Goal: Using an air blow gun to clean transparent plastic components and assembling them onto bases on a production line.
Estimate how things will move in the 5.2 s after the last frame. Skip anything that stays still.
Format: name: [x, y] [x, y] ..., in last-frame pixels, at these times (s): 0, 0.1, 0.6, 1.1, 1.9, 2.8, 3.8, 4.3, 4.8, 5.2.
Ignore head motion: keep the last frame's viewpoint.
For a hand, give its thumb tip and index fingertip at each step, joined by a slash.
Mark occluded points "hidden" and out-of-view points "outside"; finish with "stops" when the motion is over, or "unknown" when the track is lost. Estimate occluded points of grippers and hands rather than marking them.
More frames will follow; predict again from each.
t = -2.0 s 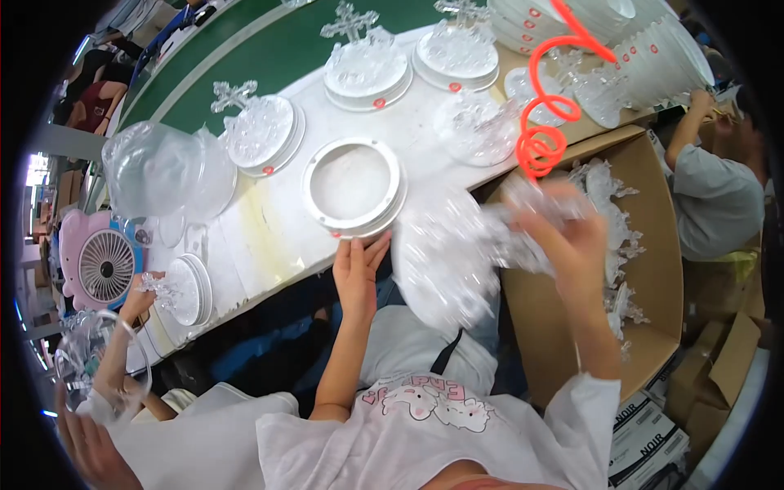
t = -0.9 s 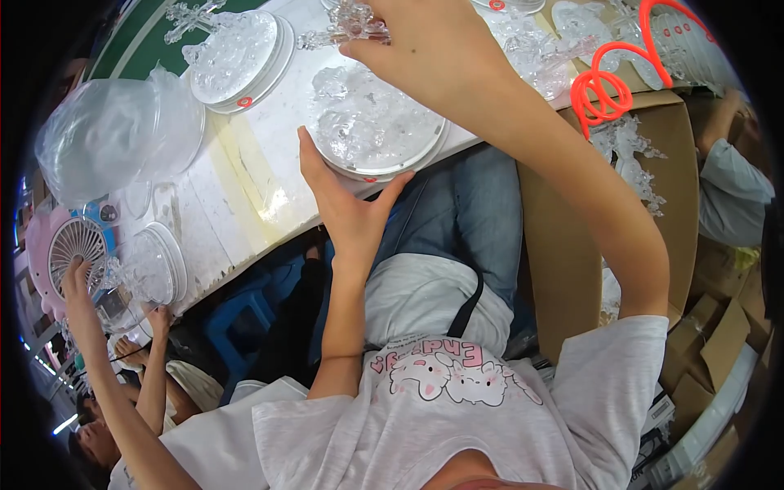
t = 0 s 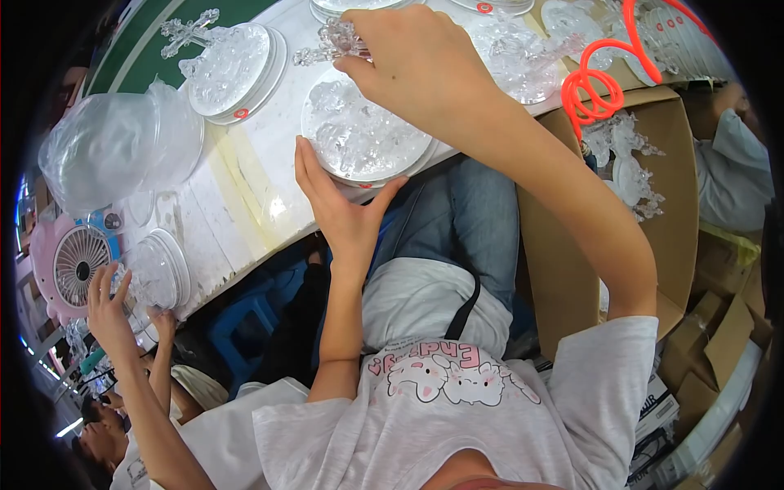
right hand: [363, 48]/[368, 47] [362, 49]/[366, 47] [362, 46]/[365, 41] [352, 67]/[355, 40] [357, 72]/[361, 43] [350, 73]/[364, 51] [432, 111]/[435, 92] [440, 110]/[435, 80] [341, 65]/[345, 34] [346, 20]/[353, 19]

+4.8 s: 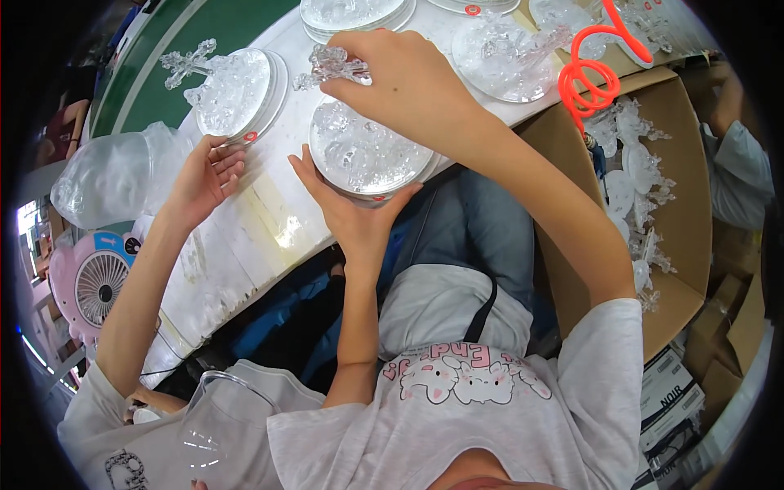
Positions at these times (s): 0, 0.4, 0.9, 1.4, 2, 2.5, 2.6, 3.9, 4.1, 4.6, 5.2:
left hand: [252, 134]/[261, 144] [402, 178]/[290, 158] [422, 189]/[298, 160] [418, 186]/[309, 150] [418, 188]/[310, 147] [415, 186]/[313, 147] [415, 186]/[312, 148] [415, 185]/[309, 149] [411, 184]/[310, 149] [424, 194]/[421, 177] [416, 178]/[430, 161]
right hand: [339, 86]/[339, 54] [336, 43]/[344, 40] [318, 85]/[317, 53] [338, 72]/[334, 47] [332, 80]/[337, 44] [331, 82]/[333, 45] [331, 85]/[330, 47] [326, 88]/[322, 58] [349, 87]/[350, 50] [431, 117]/[430, 94] [435, 119]/[434, 96]

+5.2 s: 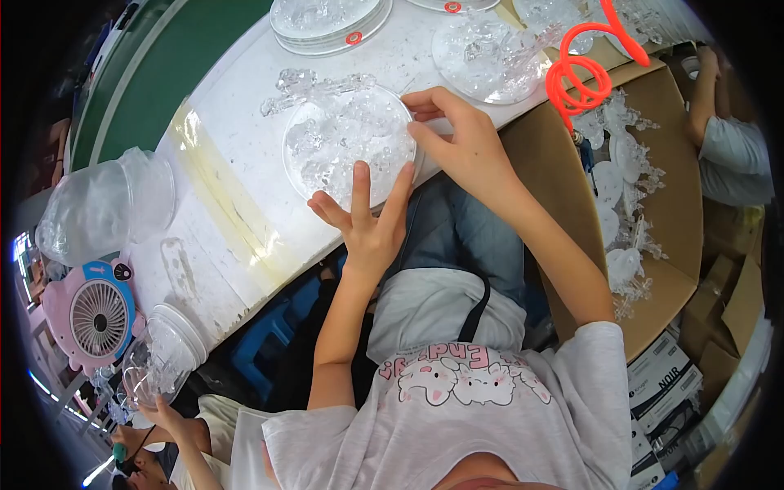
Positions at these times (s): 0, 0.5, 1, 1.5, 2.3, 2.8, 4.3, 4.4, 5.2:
clear plastic cross ornament: [347, 138] [337, 148] [264, 180] [218, 165] stops
white ring base: [354, 151] [344, 159] [282, 186] [237, 166] stops
clear plastic cross ornament: [490, 58] [490, 58] [490, 58] [490, 58] [490, 58] [490, 58] [358, 109] [356, 109] [363, 125]
white ring base: hidden hidden hidden outside [506, 191] [347, 164] [373, 139] stops
left hand: [398, 187]/[411, 170] [373, 212]/[248, 182] [307, 226]/[208, 206] [267, 195]/[182, 201] [478, 280]/[496, 251] [375, 230]/[380, 194] [395, 201]/[299, 130] [393, 200]/[296, 131] [391, 195]/[296, 123]
right hand: [415, 127]/[412, 102] [412, 141]/[403, 107] [544, 267]/[513, 237] outside [532, 282]/[521, 251] [504, 78]/[563, 41] [410, 72]/[346, 12] [409, 74]/[344, 16] [398, 105]/[331, 54]

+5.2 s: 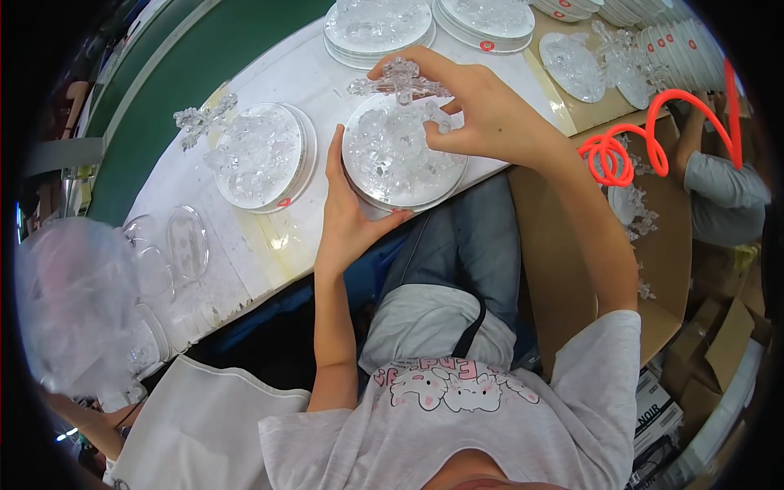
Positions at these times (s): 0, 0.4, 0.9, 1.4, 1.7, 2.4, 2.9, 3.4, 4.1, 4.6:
clear plastic cross ornament: [252, 152] [252, 152] [252, 152] [252, 152] [239, 130] [222, 98] stops
white ring base: [266, 159] [266, 159] [266, 159] [266, 159] [253, 138] [236, 105] stops
clear plastic cross ornament: [402, 141] [404, 142] [408, 140] [403, 141] [364, 142] [305, 157] stops
white ring base: [404, 158] [405, 158] [408, 157] [406, 155] [368, 155] [317, 166] stops
white ring base: outside outside outside outside outside outside outside [710, 284] [442, 138] [440, 137]
left hand: [411, 209]/[338, 128] [410, 209]/[340, 128] [407, 210]/[348, 131] [299, 208]/[205, 205] [277, 176]/[195, 169] [233, 242]/[201, 234] [257, 240]/[227, 231] [256, 285]/[217, 273] [443, 200]/[442, 166] [457, 198]/[400, 144]
right hand: [435, 128]/[386, 72] [430, 127]/[394, 69] [438, 137]/[407, 67] [434, 202]/[450, 101] [394, 200]/[400, 100] [576, 305]/[549, 265] outside [741, 308]/[744, 294] [495, 252]/[479, 225] [585, 39]/[595, 36]

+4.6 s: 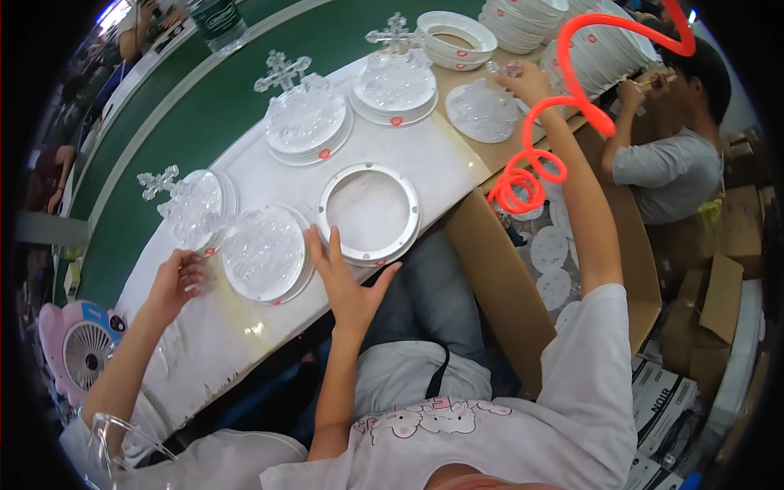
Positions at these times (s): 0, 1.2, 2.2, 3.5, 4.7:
clear plastic cross ornament: [484, 107] [369, 201] [374, 202] [263, 207] [263, 207]
white ring base: [369, 213] [374, 216] [377, 214] [275, 216] [275, 216]
white ring base: [456, 34] [456, 34] [456, 34] [456, 34] [394, 183]
left hand: [394, 263]/[334, 227] [391, 258]/[328, 219] [394, 257]/[333, 218] [239, 311]/[196, 294] [428, 227]/[431, 192]
right hand: [492, 79]/[503, 72] [355, 167]/[345, 146] [497, 77]/[479, 61] [447, 351]/[409, 344] [464, 195]/[451, 194]

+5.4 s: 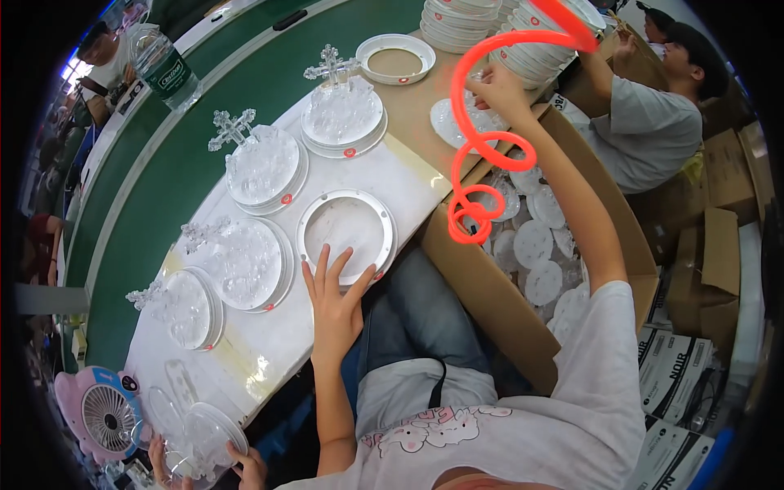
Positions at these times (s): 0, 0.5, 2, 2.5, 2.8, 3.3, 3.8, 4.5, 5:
clear plastic cross ornament: [466, 118] [454, 125] [334, 231] [330, 234] [331, 237] [334, 235] [335, 234] [334, 229] [336, 227]
left hand: [351, 292]/[375, 267] [353, 290]/[375, 269] [370, 275]/[299, 245] [370, 275]/[299, 243] [371, 276]/[298, 243] [371, 275]/[298, 245] [371, 275]/[301, 243] stops
right hand: [463, 80]/[478, 80] [465, 110]/[466, 91] [342, 184]/[329, 167] [336, 187]/[322, 170] [330, 193]/[314, 178] [334, 191]/[318, 178] [331, 191]/[316, 177] [337, 183]/[322, 167] [339, 185]/[325, 172]

